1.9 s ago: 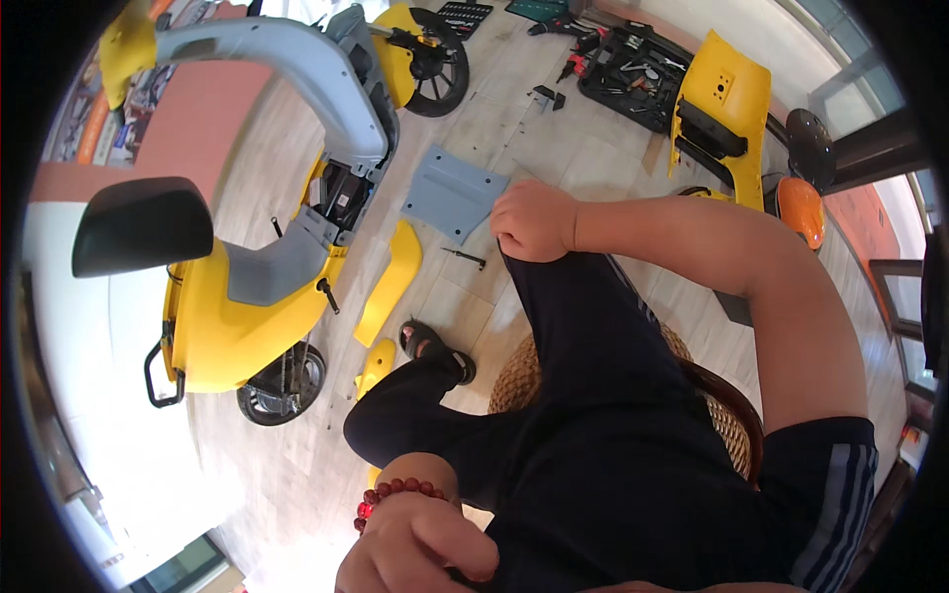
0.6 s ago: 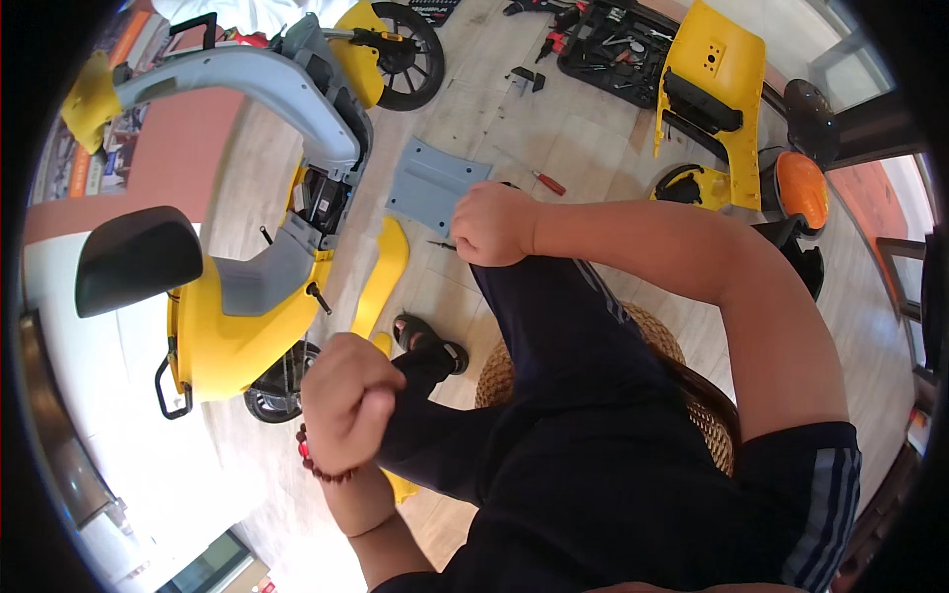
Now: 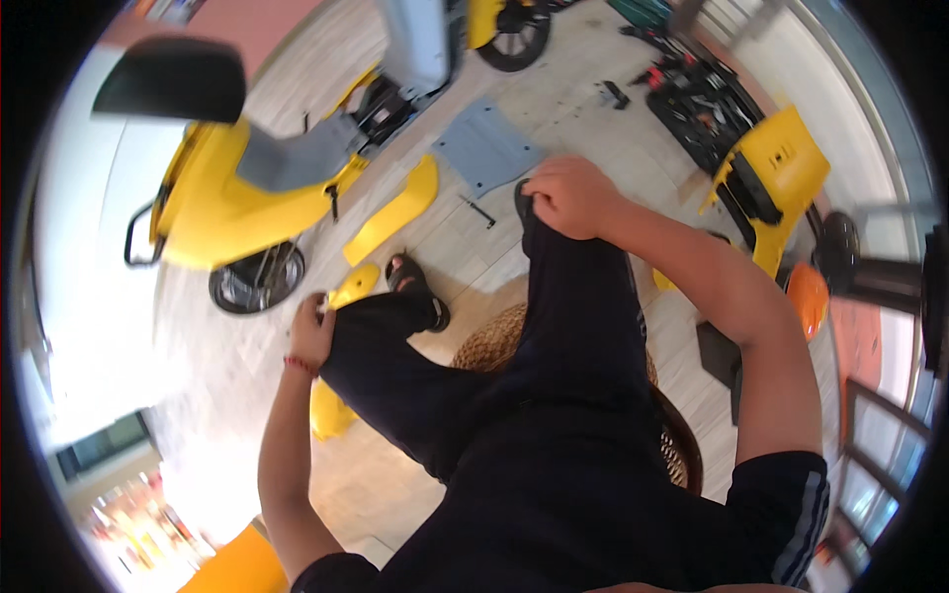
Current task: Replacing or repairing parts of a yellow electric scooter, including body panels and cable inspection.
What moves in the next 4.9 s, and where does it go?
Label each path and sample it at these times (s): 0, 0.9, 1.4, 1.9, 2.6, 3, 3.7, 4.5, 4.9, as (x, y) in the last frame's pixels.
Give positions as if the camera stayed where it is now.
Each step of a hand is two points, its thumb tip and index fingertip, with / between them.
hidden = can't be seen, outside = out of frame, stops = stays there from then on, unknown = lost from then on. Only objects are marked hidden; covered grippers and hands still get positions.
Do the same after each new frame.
left hand: (331, 312)/(324, 295) (327, 306)/(318, 288) (321, 318)/(318, 302) (312, 325)/(316, 315) (309, 328)/(315, 316) (310, 326)/(315, 314) (318, 309)/(323, 298) (314, 345)/(318, 337) (315, 344)/(318, 334)
right hand: (536, 205)/(534, 202) (374, 491)/(321, 490) (391, 376)/(362, 371) (472, 305)/(469, 301) (482, 323)/(469, 314) (483, 315)/(479, 311) (487, 292)/(484, 291) (490, 228)/(502, 227) (494, 225)/(500, 221)

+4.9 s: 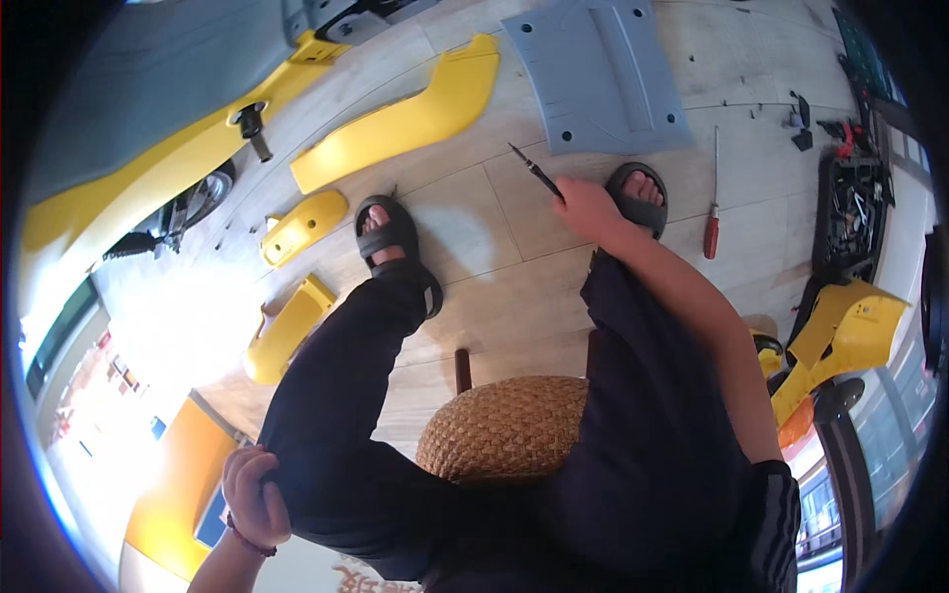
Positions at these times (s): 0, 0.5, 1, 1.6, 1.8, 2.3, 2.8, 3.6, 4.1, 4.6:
black L-shaped socket wrench: (544, 179) (616, 80) (616, 21) (587, 23) (589, 22) (597, 19) (600, 24) (602, 27) (587, 34) (570, 33)
left hand: (266, 484)/(264, 461) (293, 371)/(300, 357) outside outside outside outside outside outside outside outside
right hand: (556, 195)/(566, 192) (615, 117)/(611, 104) (629, 58)/(615, 63) (594, 52)/(579, 60) (596, 55)/(579, 61) (607, 52)/(583, 67) (620, 52)/(596, 57) (595, 44)/(606, 44) (579, 62)/(595, 76) (569, 78)/(576, 88)

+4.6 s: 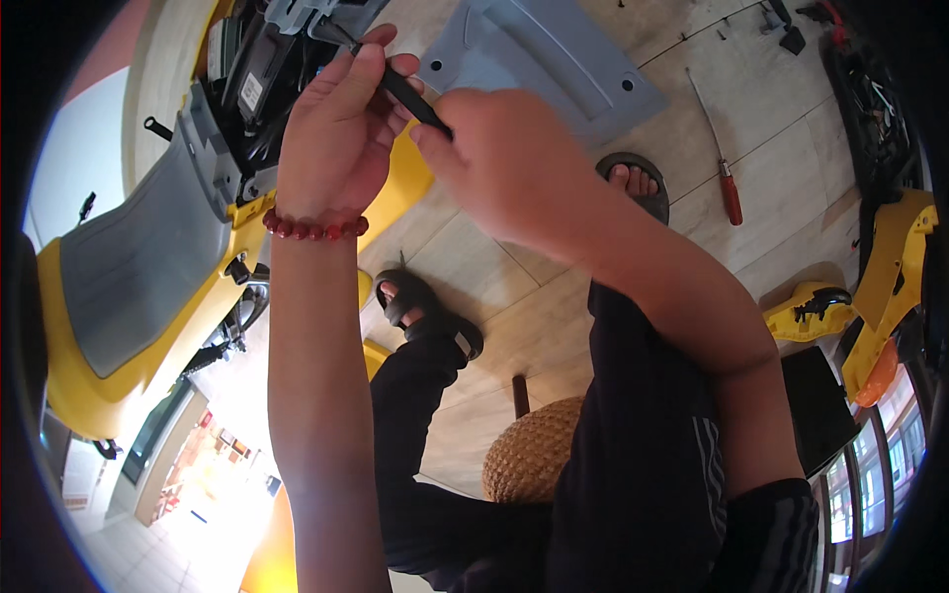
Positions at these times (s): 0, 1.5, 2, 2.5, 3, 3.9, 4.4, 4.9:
black L-shaped socket wrench: (406, 96) (420, 68) (417, 101) (416, 102) (426, 100) (413, 103) (424, 90) (409, 113)
left hand: (368, 48)/(395, 38) (366, 37)/(395, 11) (376, 28)/(401, 26) (368, 41)/(389, 42) (370, 34)/(393, 32) (362, 53)/(383, 34) (374, 48)/(392, 36) (361, 52)/(383, 41)
right hand: (424, 148)/(448, 144) (460, 113)/(436, 111) (441, 147)/(449, 110) (451, 138)/(452, 100) (452, 161)/(467, 132) (483, 86)/(480, 133) (448, 155)/(467, 143) (452, 185)/(463, 135)

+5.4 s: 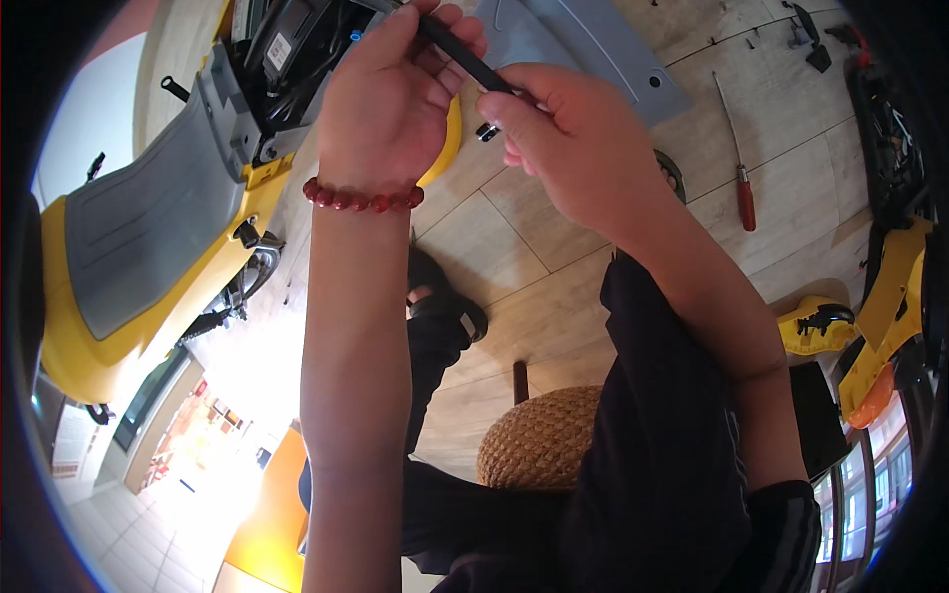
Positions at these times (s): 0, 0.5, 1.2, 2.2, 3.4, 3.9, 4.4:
black L-shaped socket wrench: (460, 55) (452, 66) (475, 59) (459, 73) (467, 56) (462, 57) (469, 35)
left hand: (402, 8)/(434, 1) (391, 28)/(420, 7) (408, 12)/outside (410, 12)/(429, 3) (413, 16)/outside (407, 11)/outside (400, 6)/outside
right hand: (486, 99)/(487, 126) (554, 43)/(517, 64) (539, 62)/(501, 92) (492, 120)/(525, 122) (511, 89)/(495, 119) (512, 69)/(463, 119) (512, 73)/(506, 77)

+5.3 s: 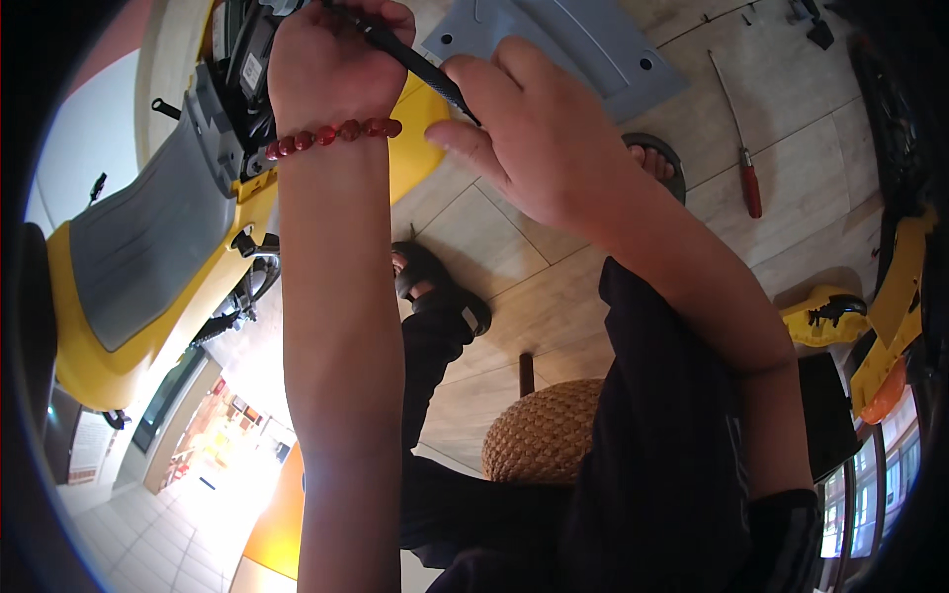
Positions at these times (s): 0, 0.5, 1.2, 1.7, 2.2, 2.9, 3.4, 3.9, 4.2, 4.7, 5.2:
black L-shaped socket wrench: (415, 64) (488, 44) (650, 27) (654, 33) (632, 43) (604, 46) (614, 45) (608, 49) (610, 49) (612, 55) (617, 58)
left hand: (315, 0)/outside outside (321, 3)/outside (476, 169)/(481, 169) (495, 206)/(487, 199) (269, 173)/(278, 168) (260, 164)/(277, 159) (260, 169)/(275, 160) (255, 159)/(273, 150) (250, 171)/(259, 162) (257, 160)/(274, 155)
right hand: (456, 124)/(475, 99) (521, 85)/(528, 59) (647, 60)/(653, 40) (674, 62)/(660, 50) (665, 82)/(655, 75) (644, 96)/(638, 88) stops

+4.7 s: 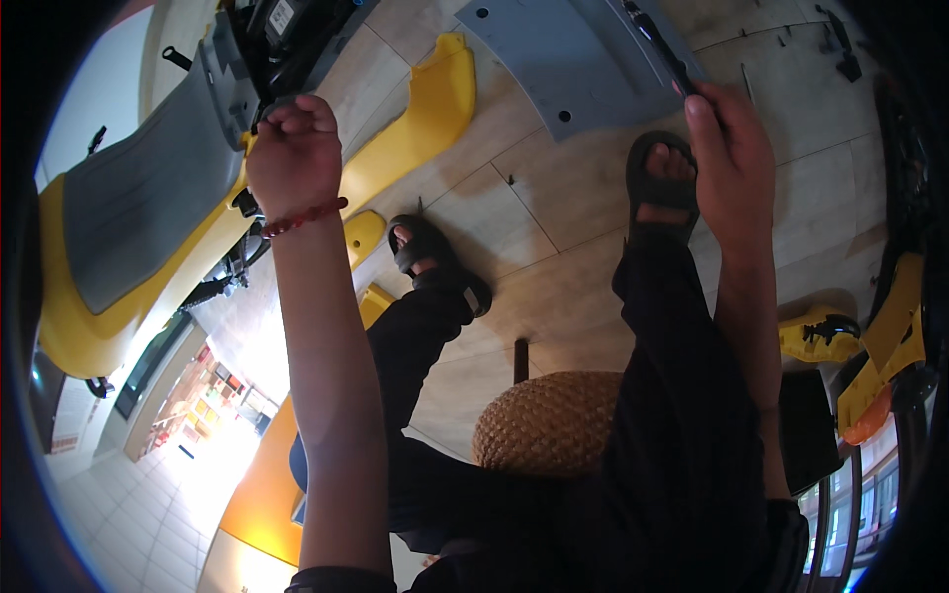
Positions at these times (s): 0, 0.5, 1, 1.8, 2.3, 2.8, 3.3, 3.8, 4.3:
black L-shaped socket wrench: (663, 52) (667, 56) (684, 56) (691, 59) (688, 63) (694, 65) (718, 74) (739, 82) (755, 91)
small dark bolt: hidden hidden hidden hidden hidden hidden (492, 180) (533, 118) (586, 43)
left hand: (261, 126)/(273, 116) (270, 114)/(289, 110) (269, 118)/(289, 115) (269, 121)/(286, 115) (262, 124)/(275, 119) (381, 150)/(391, 149) (502, 177)/(495, 175) (520, 185)/(512, 181) (594, 46)/(581, 41)
right hand: (689, 101)/(684, 91) (694, 100)/(684, 87) (708, 102)/(699, 93) (715, 105)/(701, 97) (714, 107)/(702, 94) (715, 110)/(704, 98) (740, 111)/(724, 98) (756, 116)/(743, 103) (769, 130)/(760, 118)

